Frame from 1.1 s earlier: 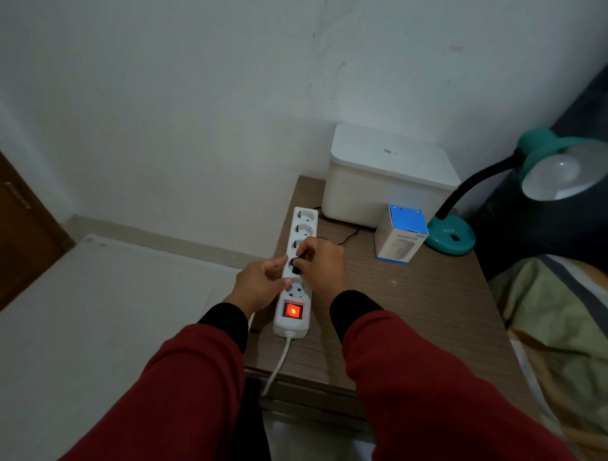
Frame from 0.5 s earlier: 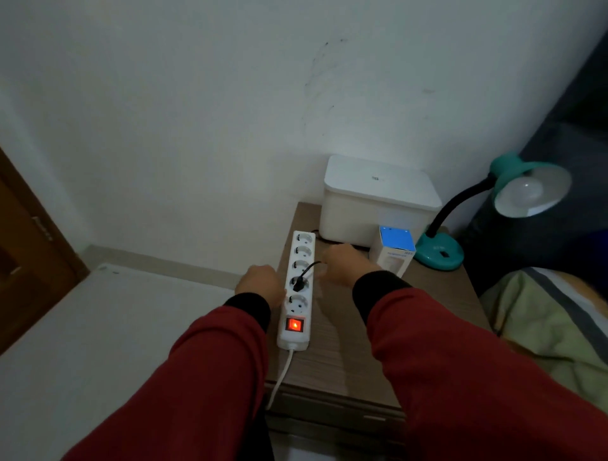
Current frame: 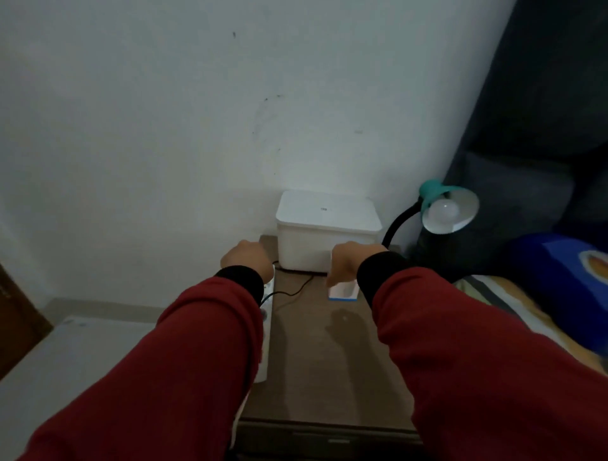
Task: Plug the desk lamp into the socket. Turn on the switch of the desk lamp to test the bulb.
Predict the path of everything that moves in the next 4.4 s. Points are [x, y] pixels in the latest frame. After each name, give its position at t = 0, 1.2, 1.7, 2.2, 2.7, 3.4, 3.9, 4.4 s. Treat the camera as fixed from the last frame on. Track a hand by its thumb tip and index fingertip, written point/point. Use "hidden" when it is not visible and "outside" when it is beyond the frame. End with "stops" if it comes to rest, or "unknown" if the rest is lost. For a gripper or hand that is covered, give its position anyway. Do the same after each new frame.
left hand: [263, 264]/[254, 258] [388, 293]/[382, 274] [387, 295]/[383, 275] [385, 295]/[381, 276] [385, 294]/[382, 275] stops
right hand: [325, 281]/[337, 264] [399, 293]/[399, 276] [399, 288]/[396, 272] [401, 288]/[401, 278] [402, 291]/[402, 279] [403, 289]/[400, 279] [405, 295]/[395, 271] [394, 294]/[398, 278]

